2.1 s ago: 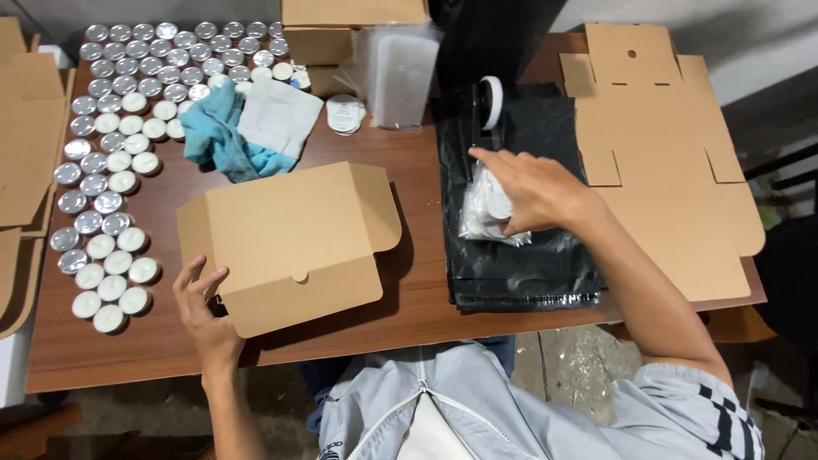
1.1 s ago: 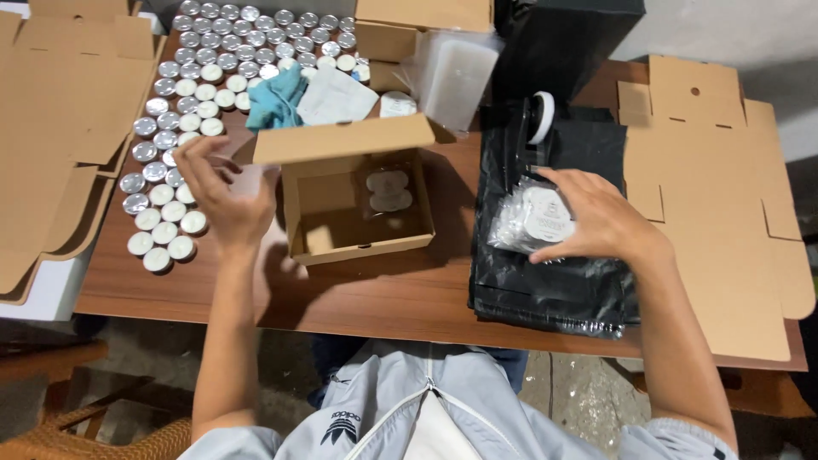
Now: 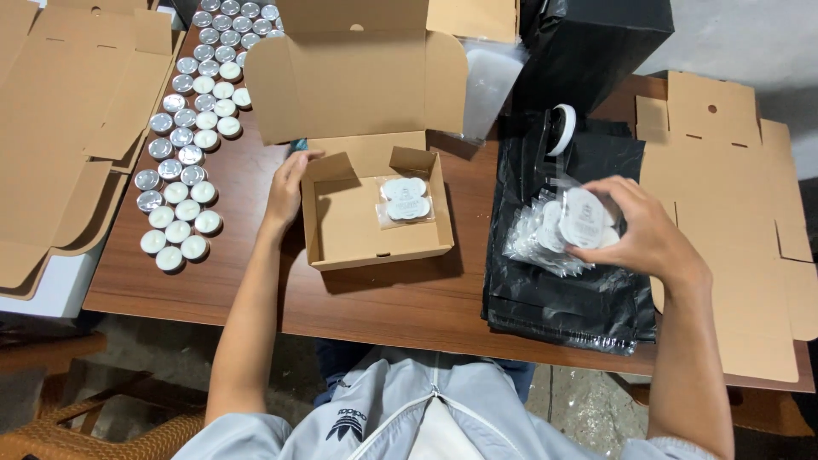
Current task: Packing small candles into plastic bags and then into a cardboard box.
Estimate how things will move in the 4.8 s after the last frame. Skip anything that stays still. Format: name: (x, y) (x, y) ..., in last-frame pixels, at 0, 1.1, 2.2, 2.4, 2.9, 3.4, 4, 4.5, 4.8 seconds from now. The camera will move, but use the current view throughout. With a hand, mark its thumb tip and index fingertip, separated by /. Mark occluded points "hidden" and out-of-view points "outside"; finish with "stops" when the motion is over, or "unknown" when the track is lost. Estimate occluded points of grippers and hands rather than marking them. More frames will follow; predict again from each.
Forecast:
clear bag of tealight candles: (585, 220) (409, 202) stops
clear bag of tealight candles: (552, 227) (552, 227) (465, 196) (351, 201) (345, 206) (344, 208) (344, 208) hidden hidden
clear bag of tealight candles: hidden hidden (556, 242) (556, 242) (556, 242) (560, 236) (353, 203) (343, 199) (346, 200)
right hand: (568, 256)/(578, 192) (426, 228)/(410, 191) (463, 236)/(449, 168) (363, 230)/(341, 183) (359, 226)/(346, 193) (559, 267)/(553, 206) (380, 228)/(364, 179) (356, 227)/(342, 190) (472, 200)/(475, 171)

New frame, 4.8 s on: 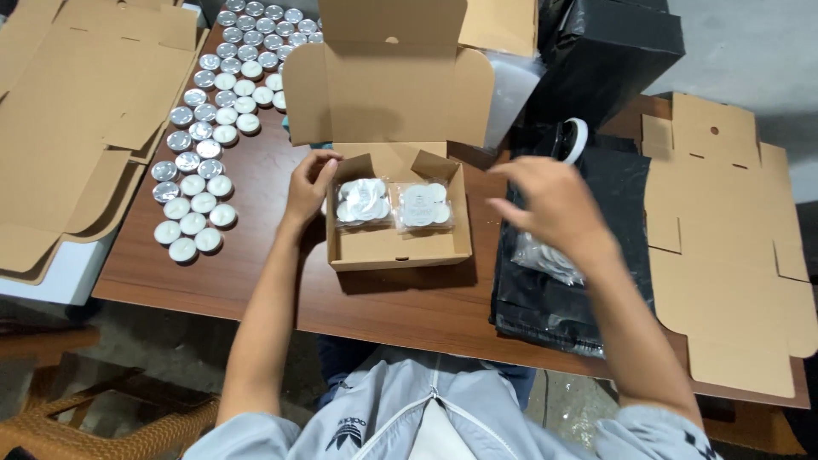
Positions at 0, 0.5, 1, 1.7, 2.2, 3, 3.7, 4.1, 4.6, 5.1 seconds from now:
clear bag of tealight candles: (572, 239) (572, 239) (572, 239) (565, 241) (576, 233) (420, 235) (427, 236) (432, 237) stops
clear bag of tealight candles: hidden hidden hidden hidden hidden (566, 242) (566, 242) (566, 242) (565, 244) (409, 226)
left hand: (337, 163)/(339, 154) (357, 232)/(378, 155) (359, 223)/(376, 183) (334, 151)/(339, 139) (322, 156)/(338, 156) (333, 157)/(341, 154) (332, 160)/(341, 155) (333, 160)/(346, 158) stops
right hand: (490, 203)/(493, 176) (427, 229)/(410, 189) (424, 223)/(397, 192) (564, 271)/(565, 212) (568, 264)/(573, 202) (437, 252)/(415, 228) (422, 252)/(408, 252) (430, 244)/(421, 237) (569, 277)/(566, 220) (422, 248)/(397, 208)

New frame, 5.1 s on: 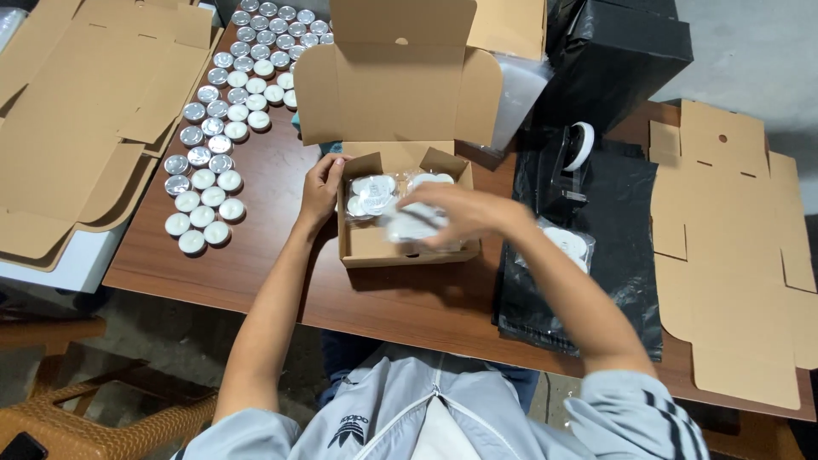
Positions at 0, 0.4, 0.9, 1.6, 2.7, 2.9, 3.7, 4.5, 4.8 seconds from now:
clear bag of tealight candles: (414, 225) (372, 234) (374, 237) (374, 237) (374, 237) (374, 237) hidden hidden hidden
clear bag of tealight candles: (567, 248) (567, 248) (553, 242) (500, 216) (439, 234) stops
clear bag of tealight candles: hidden hidden hidden hidden (555, 245) (526, 217) (367, 235) stops
clear bag of tealight candles: hidden hidden hidden hidden hidden (567, 256) (567, 256) (551, 252) (444, 204)
right hand: (426, 247)/(402, 207) (391, 254)/(370, 242) (538, 258)/(537, 218) (499, 254)/(487, 188) (560, 280)/(564, 222) (528, 253)/(524, 191) (439, 231)/(426, 213) (553, 288)/(560, 230) (481, 246)/(464, 184)

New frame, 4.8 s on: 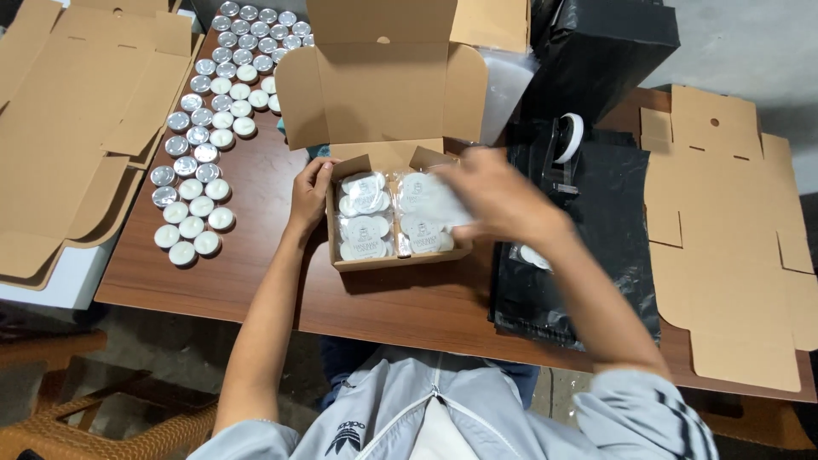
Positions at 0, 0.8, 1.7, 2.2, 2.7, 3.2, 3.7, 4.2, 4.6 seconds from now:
clear bag of tealight candles: (432, 202) (391, 233) (391, 233) (391, 233) (391, 233) (379, 228) stops
clear bag of tealight candles: (534, 252) (541, 245) (392, 177) (396, 186) (392, 184) (397, 179) stops
right hand: (471, 243)/(452, 181) (523, 248)/(517, 208) (404, 201)/(385, 170) (392, 230)/(382, 191) (389, 240)/(373, 206) (369, 256)/(349, 233) (372, 260)/(345, 246) (376, 259)/(343, 234) (376, 258)/(341, 231)

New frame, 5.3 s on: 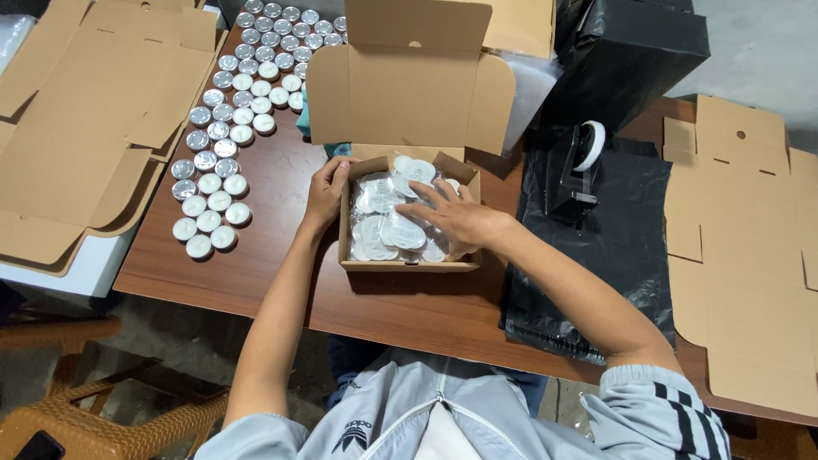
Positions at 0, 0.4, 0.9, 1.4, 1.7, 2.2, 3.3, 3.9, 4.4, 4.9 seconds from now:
left hand: (345, 160)/(361, 160) (346, 160)/(361, 160) (346, 160)/(362, 160) (347, 159)/(363, 157) (348, 159)/(363, 157) (327, 126)/(299, 100) (368, 151)/(347, 138) (367, 164)/(345, 151) (352, 165)/(341, 161) (353, 165)/(339, 164)
right hand: (457, 264)/(399, 212) (455, 263)/(398, 222) (452, 266)/(398, 212) (403, 212)/(402, 166) (410, 224)/(396, 168) (475, 136)/(510, 113) (464, 174)/(463, 144) (463, 173)/(478, 149) (490, 184)/(484, 163) (475, 200)/(476, 163)

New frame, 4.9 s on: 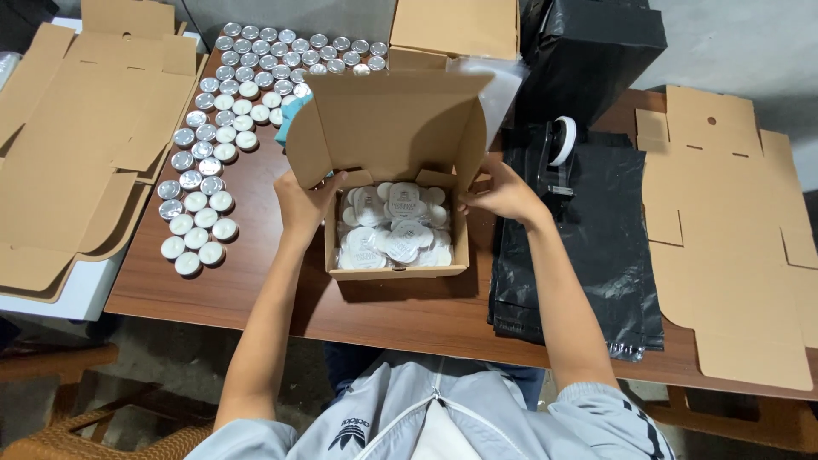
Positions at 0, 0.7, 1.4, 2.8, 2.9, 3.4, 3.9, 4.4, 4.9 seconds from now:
brown cardboard mailer box: (396, 190) (394, 198) (398, 203) (402, 232) (403, 235) (402, 236) (404, 230) stops
left hand: (337, 176)/(324, 175) (337, 175)/(318, 153) (335, 196)/(332, 194) (351, 243)/(344, 190) (346, 261)/(344, 196) (339, 312)/(341, 204) (360, 267)/(348, 237) (356, 255)/(353, 248) (353, 255)/(337, 212)
right hand: (457, 201)/(455, 166) (476, 175)/(476, 179) (455, 212)/(454, 155) (472, 257)/(462, 184) (468, 259)/(461, 189) (462, 302)/(463, 211) (466, 272)/(465, 217) (441, 274)/(434, 259) (438, 276)/(437, 258)

